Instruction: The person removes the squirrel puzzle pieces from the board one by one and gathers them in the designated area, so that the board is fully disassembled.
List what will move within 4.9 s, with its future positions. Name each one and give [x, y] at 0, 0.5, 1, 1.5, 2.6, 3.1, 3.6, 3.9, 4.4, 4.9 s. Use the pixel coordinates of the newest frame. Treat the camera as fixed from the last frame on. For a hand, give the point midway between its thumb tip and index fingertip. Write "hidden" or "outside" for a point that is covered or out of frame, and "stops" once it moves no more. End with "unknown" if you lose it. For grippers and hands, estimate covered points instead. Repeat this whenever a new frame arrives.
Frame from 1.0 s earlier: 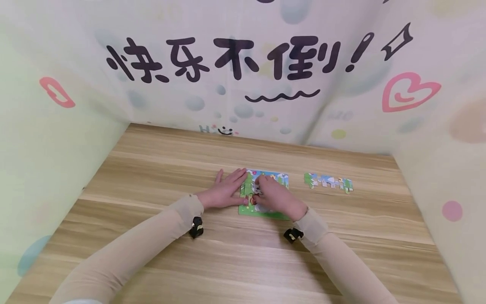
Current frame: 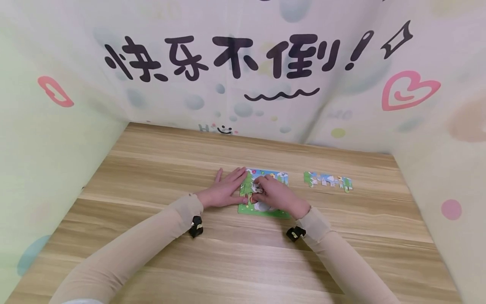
puzzle piece with green tree and squirrel cheek: [251, 187] [258, 189] [277, 192] [302, 194] [314, 194] stops
right hand: [253, 191] [259, 191] [277, 195] [302, 196] [315, 198] [316, 196] [315, 194] [311, 193] [294, 190] [276, 190]

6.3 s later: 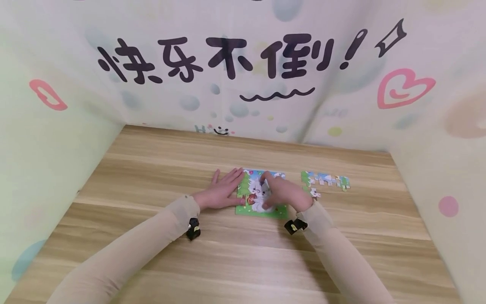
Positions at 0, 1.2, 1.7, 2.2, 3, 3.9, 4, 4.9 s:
white center puzzle piece: [261, 192] [261, 191] [262, 190] [264, 191] [269, 195] [319, 199] [323, 199] [326, 197]
right hand: [260, 194] [260, 189] [264, 188] [265, 190] [275, 193] [322, 198] [325, 198] [330, 196]

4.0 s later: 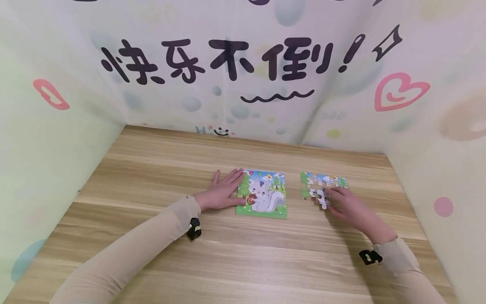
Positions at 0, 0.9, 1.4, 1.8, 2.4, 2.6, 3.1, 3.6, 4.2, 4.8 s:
right hand: [324, 198] [328, 196] [330, 200] [328, 198] [289, 197] [279, 196] [272, 195] [272, 195] [273, 194] [277, 198]

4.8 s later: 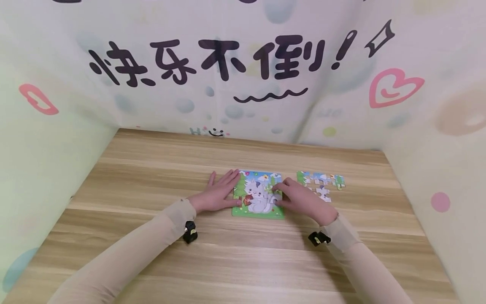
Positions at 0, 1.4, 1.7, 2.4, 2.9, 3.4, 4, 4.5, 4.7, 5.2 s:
puzzle piece with white squirrel tail: [276, 195] [330, 200] [340, 199] stops
right hand: [274, 198] [332, 202] [341, 199] [343, 200] [344, 200] [344, 198] [325, 198] [287, 199] [272, 199] [244, 204]

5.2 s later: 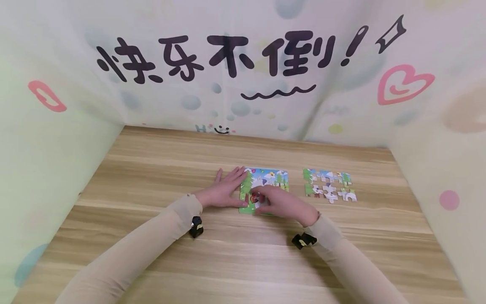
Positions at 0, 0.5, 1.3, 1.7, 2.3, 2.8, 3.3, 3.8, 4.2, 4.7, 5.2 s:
corner puzzle piece with tree trunk and acorn: [248, 204] [248, 203] [249, 204] [248, 203] [249, 202] [249, 202] [250, 202] [256, 204] [274, 209] [305, 210] [316, 209]
right hand: [251, 202] [250, 202] [249, 202] [248, 202] [249, 201] [250, 202] [251, 202] [254, 205] [273, 209] [304, 210] [315, 209]

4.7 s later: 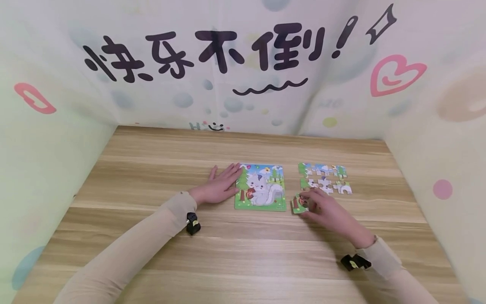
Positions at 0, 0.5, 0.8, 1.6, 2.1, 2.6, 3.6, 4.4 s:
corner puzzle piece with tree trunk and acorn: [300, 204] [311, 204] stops
right hand: [299, 204] [310, 204] [311, 205] [299, 199] [262, 199] [262, 200] [263, 199] [259, 198]

